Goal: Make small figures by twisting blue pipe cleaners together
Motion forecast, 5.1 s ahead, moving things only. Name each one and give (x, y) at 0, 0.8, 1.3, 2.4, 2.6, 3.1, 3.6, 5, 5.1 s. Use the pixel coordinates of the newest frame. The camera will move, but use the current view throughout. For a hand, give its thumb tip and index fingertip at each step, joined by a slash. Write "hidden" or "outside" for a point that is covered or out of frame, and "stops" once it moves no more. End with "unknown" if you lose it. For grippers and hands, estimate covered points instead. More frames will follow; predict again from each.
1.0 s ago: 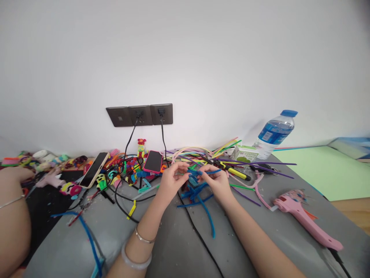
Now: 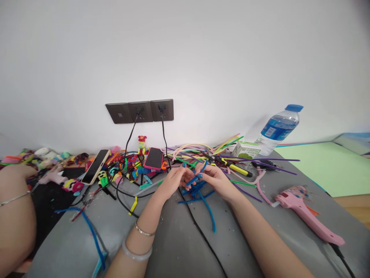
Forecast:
small twisted blue pipe cleaner figure: (194, 178) (195, 175) (196, 173) (196, 176) (196, 176) (192, 173) (190, 170) (196, 171) (196, 171)
left hand: (189, 165)/(194, 180) (199, 178)/(193, 180) (194, 173)/(190, 177) (197, 176)/(196, 180) (197, 176)/(194, 179) (191, 169)/(185, 174) (191, 165)/(189, 167) (192, 174)/(190, 175) (193, 175)/(190, 177)
right hand: (199, 174)/(197, 176) (197, 172)/(196, 173) (198, 171)/(197, 171) (201, 172)/(198, 172) (200, 171)/(198, 172) (198, 172)/(196, 173) (195, 176)/(193, 176) (202, 167)/(202, 168) (201, 167)/(200, 169)

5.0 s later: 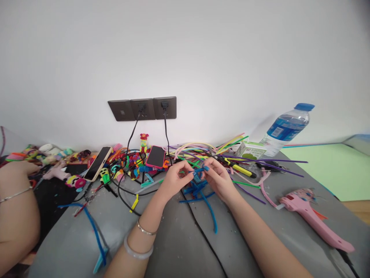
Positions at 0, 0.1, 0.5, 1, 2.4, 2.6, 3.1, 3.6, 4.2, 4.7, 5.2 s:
small twisted blue pipe cleaner figure: (198, 171) (198, 170) (199, 178) (199, 177) (198, 185) (198, 183) (197, 178) (190, 173) (194, 170) (178, 171) (179, 171)
long blue pipe cleaner: (211, 212) (211, 212) (211, 212) (211, 212) (211, 212) (211, 212) (211, 212) (211, 212) (211, 212) (211, 212) (212, 199)
left hand: (195, 173)/(192, 174) (195, 174)/(192, 176) (203, 180)/(197, 182) (202, 176)/(200, 177) (202, 185)/(195, 186) (202, 184)/(195, 185) (202, 178)/(196, 180) (194, 170)/(190, 169) (194, 168)/(192, 164) (178, 161)/(179, 158) (177, 159)/(181, 158)
right hand: (205, 166)/(204, 168) (203, 166)/(203, 168) (198, 171)/(198, 175) (200, 171)/(199, 173) (200, 181)/(199, 181) (199, 179)/(198, 180) (198, 172)/(199, 175) (202, 182)/(202, 181) (199, 169)/(204, 171) (192, 185)/(201, 188) (196, 180)/(200, 181)

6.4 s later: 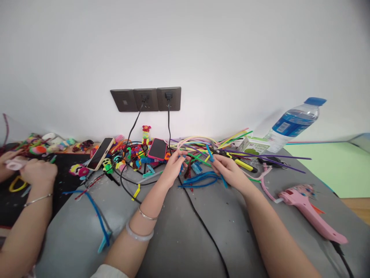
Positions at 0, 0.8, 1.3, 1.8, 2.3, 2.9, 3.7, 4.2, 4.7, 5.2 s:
small twisted blue pipe cleaner figure: hidden (189, 161) (191, 159) (196, 164) (197, 165) (194, 162) (194, 162) (196, 165) (196, 166) (189, 164)
long blue pipe cleaner: (216, 165) (208, 171) (204, 165) (202, 166) (202, 167) (199, 166) (199, 167) (199, 168) (199, 169) (200, 160)
left hand: (185, 159)/(188, 155) (190, 161)/(193, 157) (193, 157)/(196, 153) (196, 160)/(195, 157) (197, 162)/(197, 159) (192, 156)/(189, 155) (193, 157)/(191, 155) (196, 159)/(193, 158) (196, 159)/(193, 158) (193, 159)/(193, 155)
right hand: (210, 160)/(217, 171) (203, 161)/(198, 169) (202, 162)/(203, 167) (201, 164)/(205, 170) (200, 166)/(205, 171) (200, 166)/(200, 165) (200, 168)/(202, 169) (202, 171)/(202, 172) (201, 173)/(203, 175) (203, 164)/(204, 167)

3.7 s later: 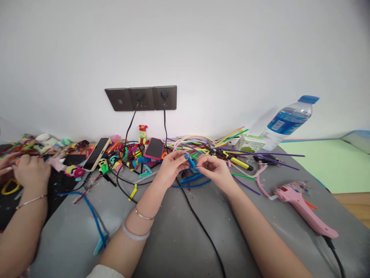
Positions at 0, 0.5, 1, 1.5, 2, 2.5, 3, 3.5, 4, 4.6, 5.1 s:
small twisted blue pipe cleaner figure: (190, 161) (192, 164) (193, 165) (186, 163) (194, 162) (184, 151) (190, 154) (202, 169) (199, 164) (198, 162) (193, 159)
long blue pipe cleaner: (195, 166) (195, 167) (195, 168) (196, 159) (196, 158) (198, 154) (207, 154) (208, 155) (208, 154) (208, 154) (206, 160)
left hand: (189, 156)/(187, 154) (192, 158)/(190, 157) (192, 158)/(190, 157) (189, 158)/(190, 154) (196, 164)/(195, 166) (188, 156)/(184, 155) (194, 158)/(190, 159) (207, 176)/(201, 176) (200, 169)/(202, 171) (196, 166)/(198, 173) (195, 157)/(192, 157)
right hand: (196, 167)/(198, 168) (198, 170)/(198, 171) (197, 172)/(199, 174) (199, 163)/(201, 166) (195, 165)/(198, 168) (208, 155)/(213, 147) (206, 155)/(203, 153) (204, 159)/(201, 158) (205, 156)/(204, 153) (204, 156)/(203, 153) (199, 160)/(201, 160)

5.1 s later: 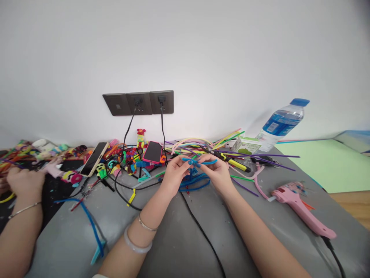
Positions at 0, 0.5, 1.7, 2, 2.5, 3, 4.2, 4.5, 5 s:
small twisted blue pipe cleaner figure: (191, 162) (191, 163) (189, 161) (199, 168) (201, 172) (190, 161) (198, 170) (199, 167) (197, 165)
long blue pipe cleaner: (203, 163) (204, 163) (200, 164) (205, 163) (204, 166) (197, 158) (200, 165) (201, 162) (201, 162)
left hand: (193, 161)/(190, 160) (197, 164)/(194, 160) (195, 163)/(191, 162) (205, 175)/(199, 172) (206, 180)/(200, 178) (195, 163)/(191, 163) (205, 176)/(196, 173) (201, 170)/(197, 169) (195, 170)/(195, 178)
right hand: (197, 163)/(199, 163) (199, 162)/(200, 164) (204, 161)/(203, 159) (204, 163)/(202, 154) (203, 166)/(204, 164) (202, 163)/(203, 159) (199, 167)/(198, 166) (201, 162)/(201, 162) (199, 161)/(201, 160)

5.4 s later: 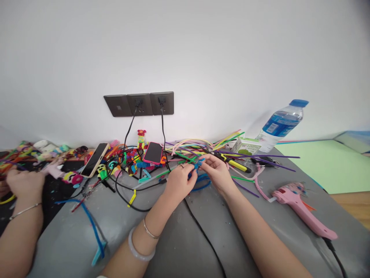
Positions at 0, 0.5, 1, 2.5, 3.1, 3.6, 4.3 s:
small twisted blue pipe cleaner figure: (197, 166) (196, 166) (197, 168) (197, 167) (177, 159) (178, 159) (189, 163)
long blue pipe cleaner: (200, 162) (198, 165) (199, 166) (200, 167) (179, 159) (179, 160) (190, 165)
coiled blue pipe cleaner piece: hidden hidden hidden hidden (191, 176) (192, 172) (197, 161)
left hand: (195, 171)/(196, 175) (195, 169)/(197, 169) (196, 169)/(198, 171) (194, 166)/(195, 167) (180, 161)/(184, 159) (181, 164)/(186, 157) (192, 169)/(187, 165)
right hand: (199, 163)/(199, 159) (198, 164)/(198, 164) (199, 163)/(198, 164) (199, 164)/(195, 166) (195, 176)/(193, 176) (195, 171)/(191, 171) (199, 164)/(196, 168)

